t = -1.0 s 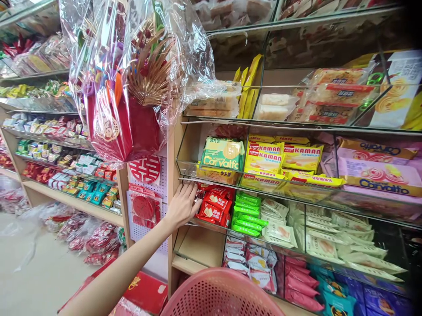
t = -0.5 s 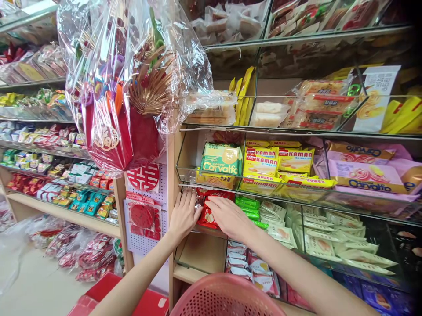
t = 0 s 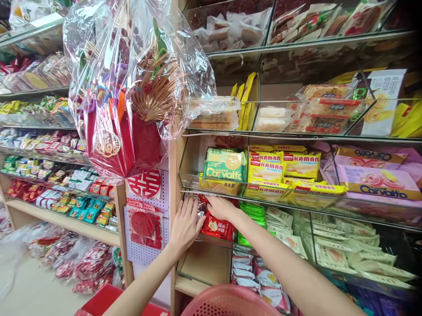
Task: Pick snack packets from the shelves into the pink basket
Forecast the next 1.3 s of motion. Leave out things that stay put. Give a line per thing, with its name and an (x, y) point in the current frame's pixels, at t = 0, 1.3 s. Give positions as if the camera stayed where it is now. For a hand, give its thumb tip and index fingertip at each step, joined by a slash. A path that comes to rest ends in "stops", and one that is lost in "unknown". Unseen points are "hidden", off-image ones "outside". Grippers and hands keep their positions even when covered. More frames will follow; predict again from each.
right hand: (208, 203)/(200, 194) (228, 226)/(216, 209)

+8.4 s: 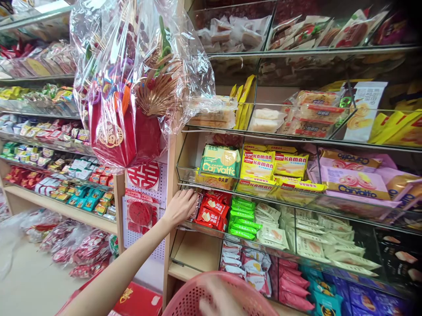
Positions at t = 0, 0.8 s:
right hand: (207, 282)/(202, 275) (199, 191)/(195, 189)

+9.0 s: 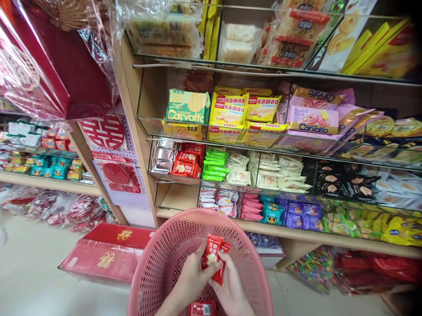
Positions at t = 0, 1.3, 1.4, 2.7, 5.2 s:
bunch of red snack packets: (215, 256) (186, 245) (183, 242) (218, 288) hidden
red snack packet: (202, 308) (193, 308) (196, 293) (230, 286) hidden
left hand: (219, 263)/(216, 243) (192, 251)/(190, 249) (189, 247)/(188, 245) (222, 308)/(221, 267) unknown
right hand: (219, 252)/(212, 251) (202, 315)/(190, 295) (195, 307)/(192, 283) (219, 270)/(213, 279) unknown

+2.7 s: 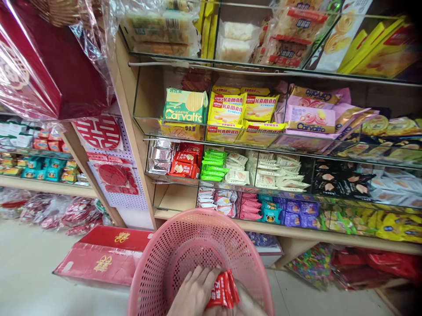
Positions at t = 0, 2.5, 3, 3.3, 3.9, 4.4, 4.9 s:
pink plastic basket: (200, 269) (200, 269) (191, 258) (185, 251) (184, 245) stops

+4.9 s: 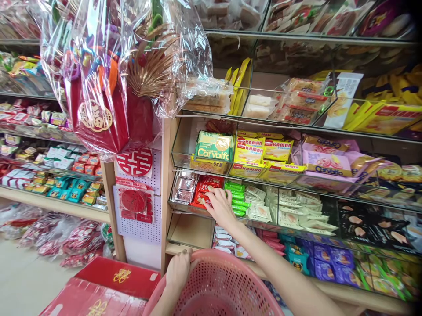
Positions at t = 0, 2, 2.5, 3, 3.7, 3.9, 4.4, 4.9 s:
pink plastic basket: (212, 288) (212, 287) (213, 280) (207, 281) (213, 277) (213, 278) (212, 276) (211, 271)

